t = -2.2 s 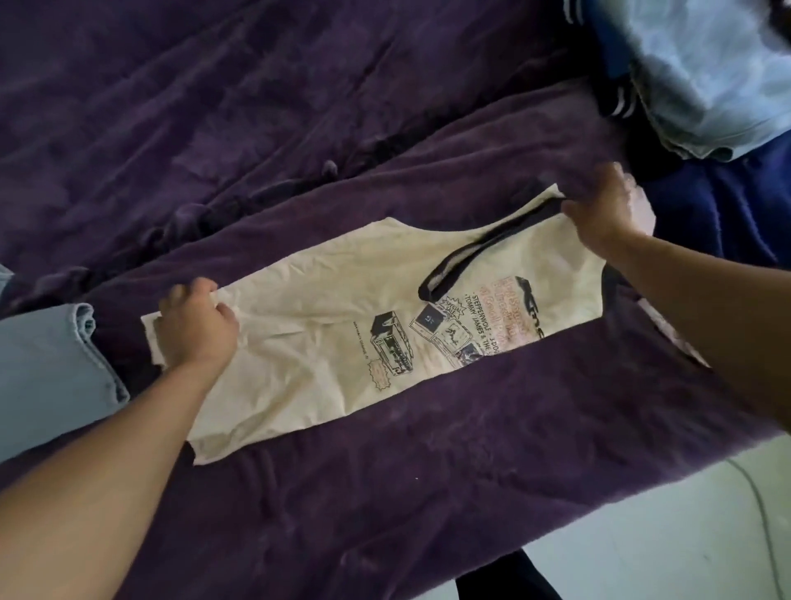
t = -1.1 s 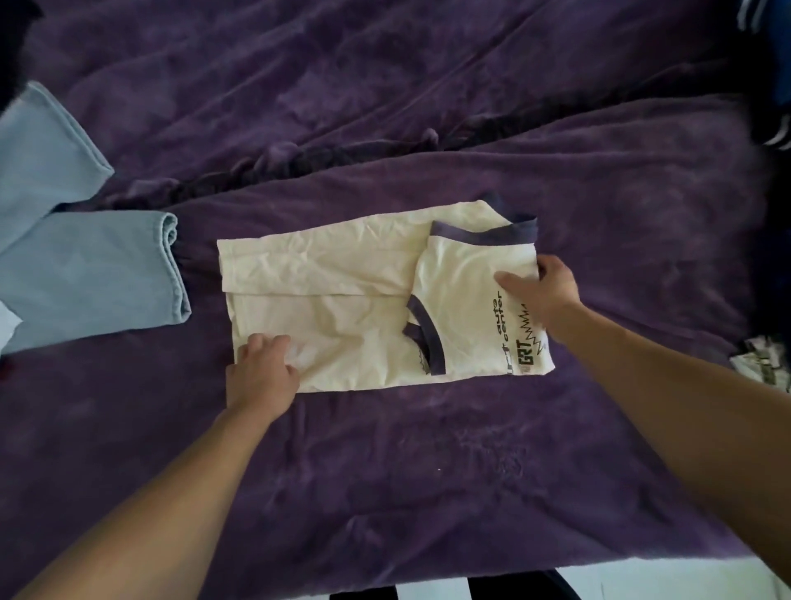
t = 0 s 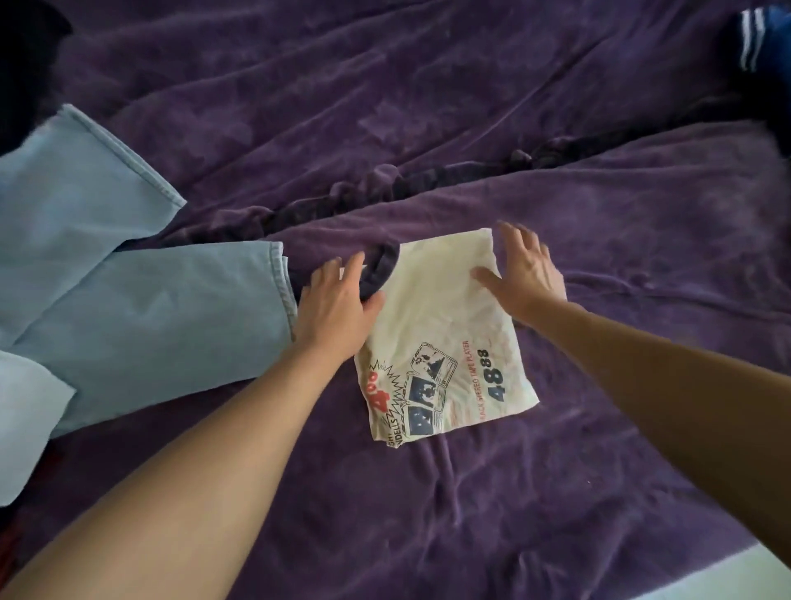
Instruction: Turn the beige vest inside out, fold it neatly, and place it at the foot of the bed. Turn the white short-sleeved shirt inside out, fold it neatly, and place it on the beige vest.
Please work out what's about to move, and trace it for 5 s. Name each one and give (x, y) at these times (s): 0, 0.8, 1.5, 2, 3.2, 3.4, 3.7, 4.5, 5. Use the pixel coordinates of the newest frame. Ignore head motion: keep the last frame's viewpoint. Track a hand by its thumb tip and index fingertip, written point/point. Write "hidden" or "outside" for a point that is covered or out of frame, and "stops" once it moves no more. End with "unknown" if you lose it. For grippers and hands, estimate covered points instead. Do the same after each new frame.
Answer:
beige printed vest with dark trim: (440, 336) (682, 352) outside outside hidden hidden hidden hidden hidden
white short-sleeved shirt with black letters: (25, 414) (25, 414) (25, 414) (25, 414) (25, 414) (25, 414) (25, 414) (25, 414) outside
left hand: (380, 290)/(356, 254) (636, 300)/(619, 276) outside outside outside unknown
right hand: (474, 269)/(500, 223) (733, 290)/(736, 263) outside outside outside outside unknown

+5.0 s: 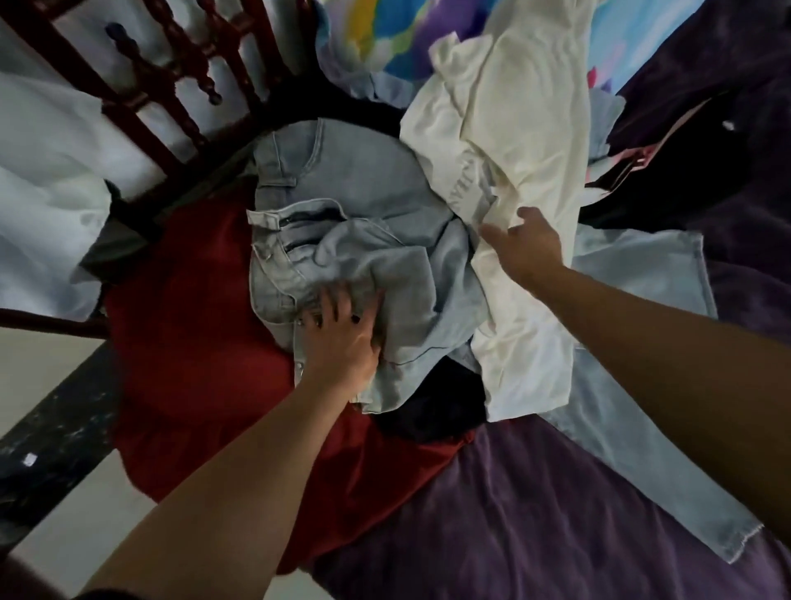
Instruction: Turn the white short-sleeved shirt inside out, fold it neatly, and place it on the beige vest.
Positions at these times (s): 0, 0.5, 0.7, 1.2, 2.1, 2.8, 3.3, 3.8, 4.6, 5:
white short-sleeved shirt with black letters: (517, 192) (535, 188) (562, 230) (778, 596) outside outside (716, 562) (697, 559) outside outside
left hand: (378, 339)/(373, 283) (389, 312)/(379, 286) (493, 318)/(496, 267) (690, 555)/(664, 544) unknown
right hand: (479, 224)/(513, 216) (610, 267)/(590, 251) (677, 330)/(642, 316) outside unknown

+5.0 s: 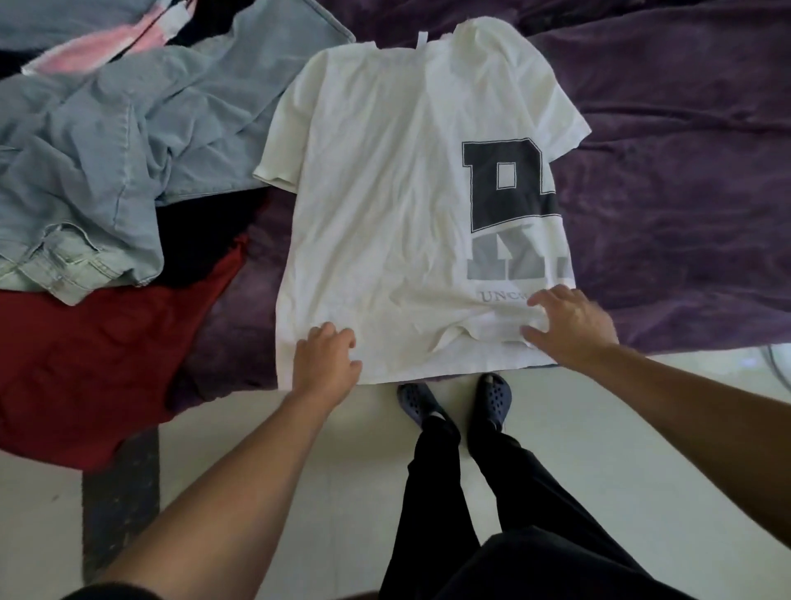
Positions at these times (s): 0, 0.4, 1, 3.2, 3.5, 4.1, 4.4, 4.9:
white short-sleeved shirt with black letters: (423, 210) (427, 215) (436, 224) (367, 198) (354, 206) (346, 207) (344, 211) (357, 209)
left hand: (357, 358)/(349, 341) (364, 373)/(367, 375) (355, 377)/(365, 370) (306, 327)/(303, 321) (294, 327)/(291, 323) (295, 332)/(283, 342) (302, 327)/(284, 338) (287, 355)/(274, 346)
right hand: (523, 328)/(531, 300) (564, 366)/(556, 364) (582, 355)/(578, 352) (332, 2)/outside (299, 50)/(318, 41) (298, 120)/(285, 116) (342, 169)/(329, 154) (401, 411)/(380, 349)

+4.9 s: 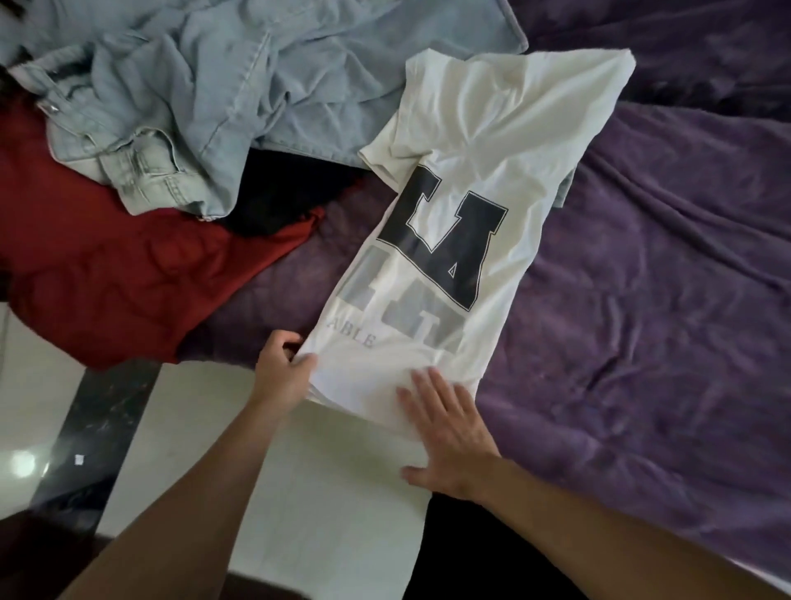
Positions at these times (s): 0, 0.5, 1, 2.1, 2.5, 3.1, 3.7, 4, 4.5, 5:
white short-sleeved shirt with black letters: (451, 235) (453, 244) (448, 160) (491, 127) (509, 135) (510, 94) (455, 209) (455, 231) (458, 228) (550, 276)
left hand: (312, 357)/(303, 341) (301, 349)/(291, 342) (397, 228)/(392, 205) (481, 108)/(466, 108) (482, 95)/(478, 81) (454, 111)/(453, 99) (413, 212)/(427, 196) (428, 282)/(434, 217) (443, 218)/(462, 160) (471, 236)/(493, 218)
right hand: (403, 476)/(408, 394) (476, 377)/(459, 362) (492, 254)/(509, 215) (591, 127)/(581, 151) (598, 67)/(604, 101) (585, 105)/(580, 85) (501, 279)/(485, 248) (467, 319)/(457, 298) (496, 246)/(518, 207) (577, 317)/(587, 300)

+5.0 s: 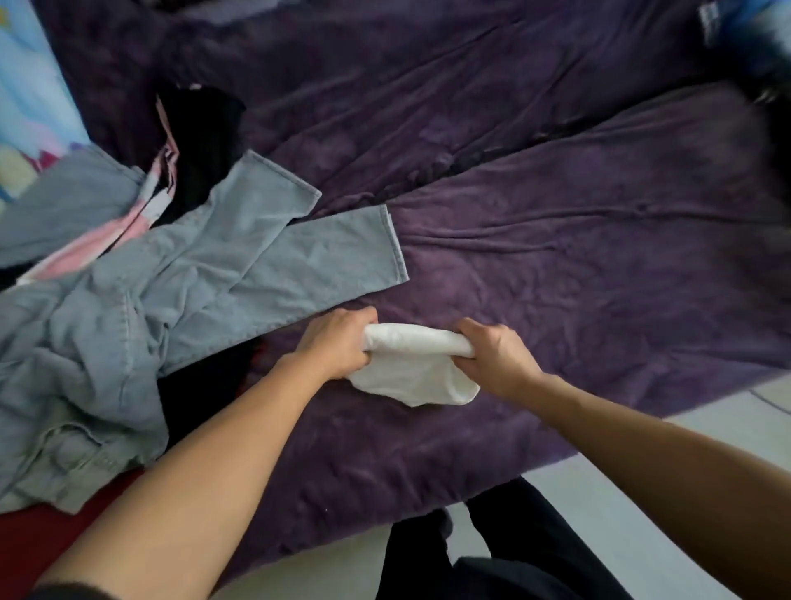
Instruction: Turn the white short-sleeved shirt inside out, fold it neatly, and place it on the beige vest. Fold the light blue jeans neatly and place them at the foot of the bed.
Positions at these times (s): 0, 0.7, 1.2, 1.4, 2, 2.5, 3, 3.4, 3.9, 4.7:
white short-sleeved shirt with black letters: (417, 362) outside outside outside outside outside outside stops
left hand: (364, 348)/(370, 328) outside outside outside outside outside outside outside outside outside
right hand: (457, 355)/(455, 340) outside outside outside outside outside outside outside (554, 497)/(517, 464) outside/(34, 572)

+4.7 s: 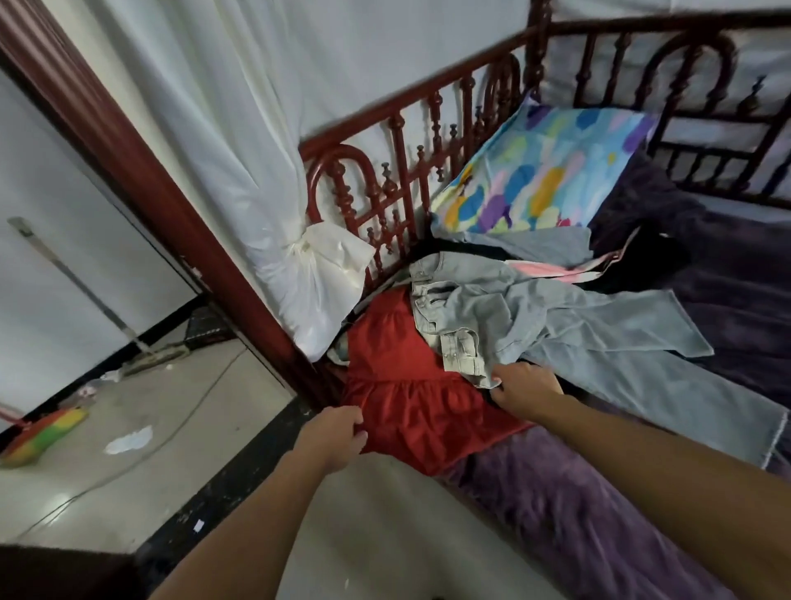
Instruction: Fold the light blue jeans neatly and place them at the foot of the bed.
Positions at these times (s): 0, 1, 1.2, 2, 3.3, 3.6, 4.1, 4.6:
light blue jeans: (544, 324) (544, 324) (522, 324) (547, 326) outside outside outside outside
left hand: (367, 430)/(362, 421) (414, 283)/(416, 270) (427, 270)/(413, 268) (513, 172)/(517, 171) unknown
right hand: (493, 385)/(494, 379) (467, 353)/(472, 341) (435, 357)/(461, 326) (509, 330)/(516, 336) unknown

